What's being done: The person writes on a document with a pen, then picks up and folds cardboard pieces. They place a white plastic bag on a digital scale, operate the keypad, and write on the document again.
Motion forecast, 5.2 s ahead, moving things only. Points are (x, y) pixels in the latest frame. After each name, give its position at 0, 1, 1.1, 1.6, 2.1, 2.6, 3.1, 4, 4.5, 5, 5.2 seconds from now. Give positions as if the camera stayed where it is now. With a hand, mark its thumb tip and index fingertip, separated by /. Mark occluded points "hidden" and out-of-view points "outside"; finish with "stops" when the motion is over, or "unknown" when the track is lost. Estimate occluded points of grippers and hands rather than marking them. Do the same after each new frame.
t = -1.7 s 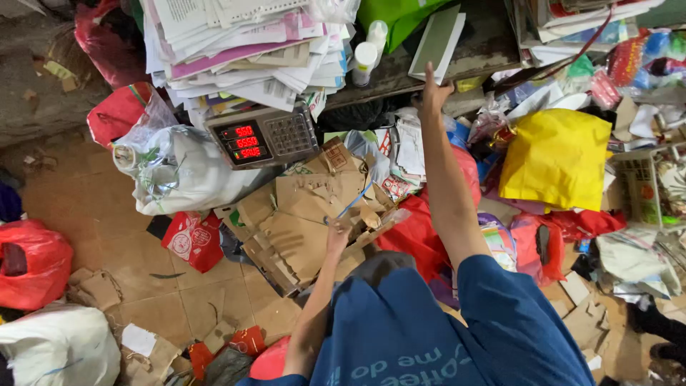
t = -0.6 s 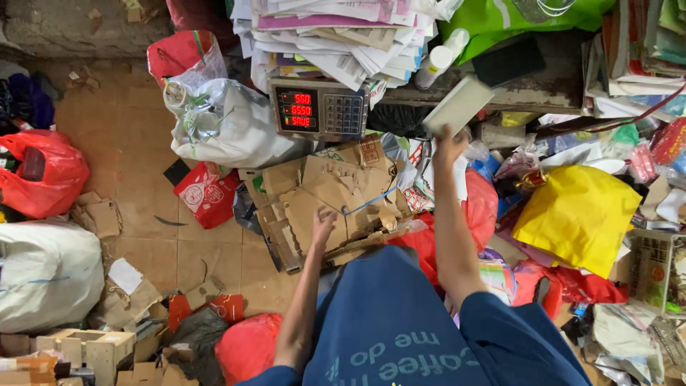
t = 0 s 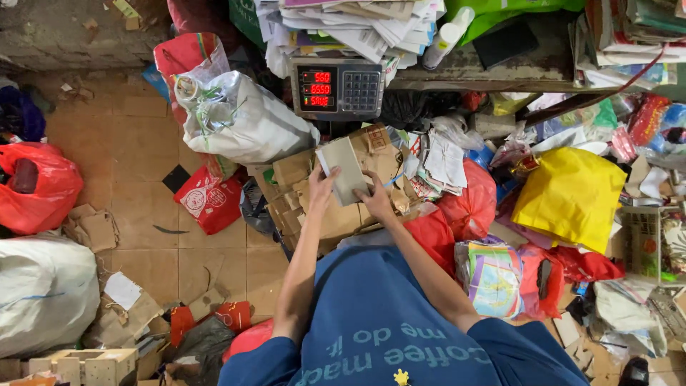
small notebook with grey-green cover: (343, 170) (319, 188) (320, 189) (336, 191) (354, 166) (343, 166) (314, 194) (329, 191) (332, 184) stops
blue pen: hidden (299, 195) (301, 193) (349, 181) (405, 166) (392, 166) (341, 186) (380, 184) (379, 217) (386, 237) (389, 231)
left hand: (340, 167)/(337, 163) (300, 200)/(314, 190) (296, 199)/(309, 186) (309, 191)/(329, 186) (372, 203)/(368, 187) (317, 186)/(280, 183) (336, 220)/(327, 205) (340, 221)/(332, 204) (342, 226)/(329, 197) (338, 234)/(318, 201) (343, 235)/(323, 200)
right hand: (354, 190)/(360, 172) (311, 207)/(310, 198) (315, 203)/(316, 194) (354, 190)/(361, 181) (384, 173)/(394, 163) (370, 177)/(385, 163) (327, 198)/(337, 178) (359, 181)/(364, 179) (358, 204)/(355, 206) (338, 232)/(352, 229) (341, 228)/(357, 230)

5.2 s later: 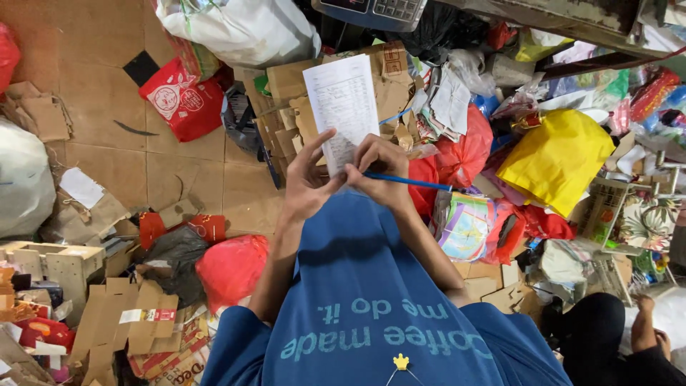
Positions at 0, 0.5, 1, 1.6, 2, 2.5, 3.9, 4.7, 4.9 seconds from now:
blue pen: (401, 180) (413, 184) (413, 181) (417, 186) (418, 186) (422, 185) (427, 187) (440, 179) (440, 179)
left hand: (345, 173)/(329, 129) (347, 179)/(327, 123) (348, 183)/(323, 125) (348, 186)/(319, 129) (350, 184)/(321, 128) (351, 188)/(323, 132) (354, 188)/(325, 132) (361, 180)/(328, 128) (356, 175)/(330, 131)
right hand: (346, 166)/(365, 171) (348, 168)/(367, 177) (346, 170)/(367, 178) (348, 170)/(371, 180) (351, 169)/(374, 179) (355, 169)/(379, 179) (359, 169)/(381, 182) (375, 159)/(397, 173) (374, 158)/(395, 170)

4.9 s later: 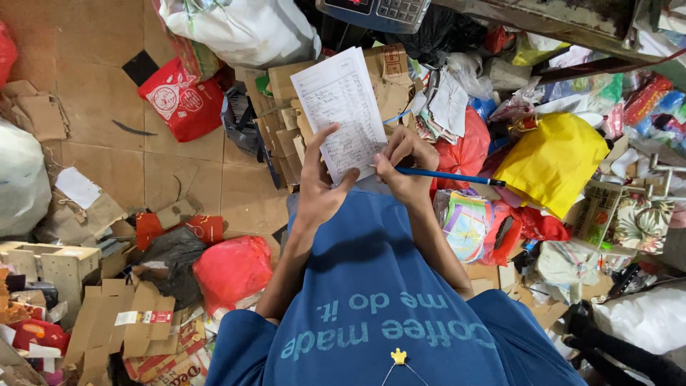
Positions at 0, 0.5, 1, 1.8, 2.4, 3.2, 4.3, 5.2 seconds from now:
small notebook with grey-green cover: (341, 115) (339, 121) (343, 111) (332, 109) (346, 104) (356, 95) (357, 93) (371, 85)
blue pen: (442, 175) (423, 177) (402, 184) (381, 191) (400, 198) (429, 184) (427, 183) (448, 168)
left hand: (358, 171)/(333, 126) (348, 167)/(331, 128) (351, 158)/(332, 116) (337, 158)/(326, 114) (345, 158)/(339, 118) (348, 160)/(341, 94) (359, 152)/(346, 108) (372, 149)/(353, 98)
right hand: (376, 153)/(397, 166) (363, 159)/(383, 169) (353, 156)/(368, 160) (342, 158)/(352, 157) (355, 161)/(367, 162) (368, 154)/(386, 159) (365, 149)/(383, 155) (374, 139)/(395, 150)

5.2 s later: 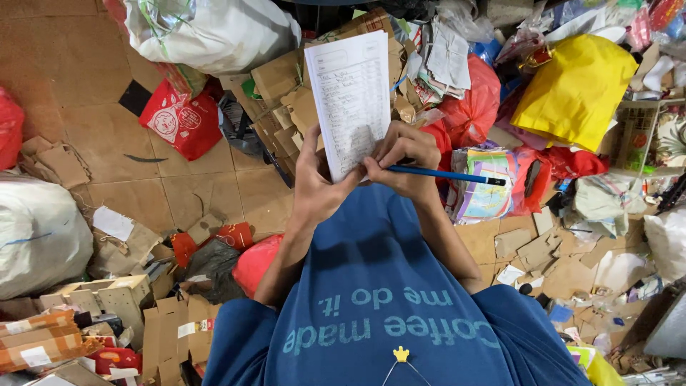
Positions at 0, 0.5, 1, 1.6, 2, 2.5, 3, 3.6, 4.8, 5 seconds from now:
small notebook with grey-green cover: (350, 104) (347, 104) (340, 104) (337, 105) (336, 106) (338, 103) (329, 107) (317, 118) (305, 114) (303, 114)
blue pen: (442, 174) (437, 166) (436, 169) (436, 167) (435, 168) (439, 170) (446, 170) (418, 167) (420, 174) (419, 175)
left hand: (364, 167)/(335, 119) (360, 165)/(335, 119) (357, 167)/(324, 115) (355, 169)/(323, 120) (353, 166)/(323, 119) (354, 164)/(321, 116) (350, 162)/(324, 121) (341, 162)/(313, 128) (339, 164)/(304, 131) (337, 165)/(303, 133)
right hand: (363, 157)/(386, 164) (361, 157)/(386, 163) (359, 155)/(385, 162) (360, 152)/(385, 162) (360, 151)/(383, 160) (366, 147)/(386, 157) (374, 147)/(395, 161) (353, 158)/(375, 167) (349, 155)/(371, 164) (347, 157)/(370, 164)

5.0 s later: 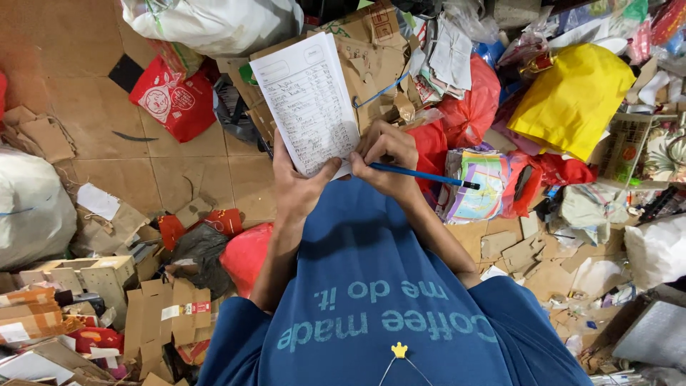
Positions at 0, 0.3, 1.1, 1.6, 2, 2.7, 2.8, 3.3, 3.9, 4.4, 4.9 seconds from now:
small notebook with grey-green cover: (307, 105) (306, 105) (314, 96) (318, 90) (321, 89) (328, 90) stops
blue pen: (420, 175) (417, 175) (425, 169) (427, 164) (434, 165) (434, 165) (437, 163) (439, 161) (444, 163) (441, 167) (447, 171)
left hand: (338, 159)/(305, 124) (338, 159)/(306, 124) (342, 149)/(313, 110) (344, 144)/(318, 111) (347, 143)/(320, 108) stops
right hand: (349, 152)/(371, 161) (347, 150)/(371, 160) (356, 145)/(379, 155) (356, 139)/(380, 150) (362, 138)/(387, 150) (368, 134)/(390, 147) (371, 132)/(392, 148) (373, 132)/(394, 147) (378, 134)/(399, 148) (377, 133)/(399, 149) (379, 139)/(399, 149)

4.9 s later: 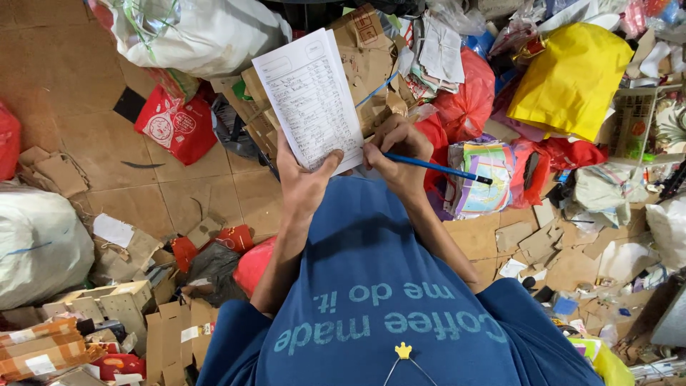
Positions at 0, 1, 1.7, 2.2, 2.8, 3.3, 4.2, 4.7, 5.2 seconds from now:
small notebook with grey-green cover: (310, 103) (314, 110) (311, 113) (311, 149) (300, 144) (312, 156) (342, 136) (376, 107) (475, 27)
blue pen: (435, 167) (437, 166) (394, 183) (417, 193) (365, 187) (321, 168) hidden hidden hidden
left hand: (339, 152)/(310, 121) (341, 154)/(311, 126) (337, 153)/(303, 122) (269, 137)/(303, 124) (319, 155)/(321, 131) (326, 161)/(318, 135) (329, 141)/(339, 133) (369, 113)/(366, 102) (459, 50)/(454, 44)
right hand: (366, 144)/(386, 152) (374, 144)/(390, 154) (346, 146)/(370, 142) (347, 171)/(378, 169) (345, 152)/(357, 145) (332, 143)/(305, 124) (366, 151)/(362, 133) (388, 144)/(400, 124) (475, 63)/(488, 44)

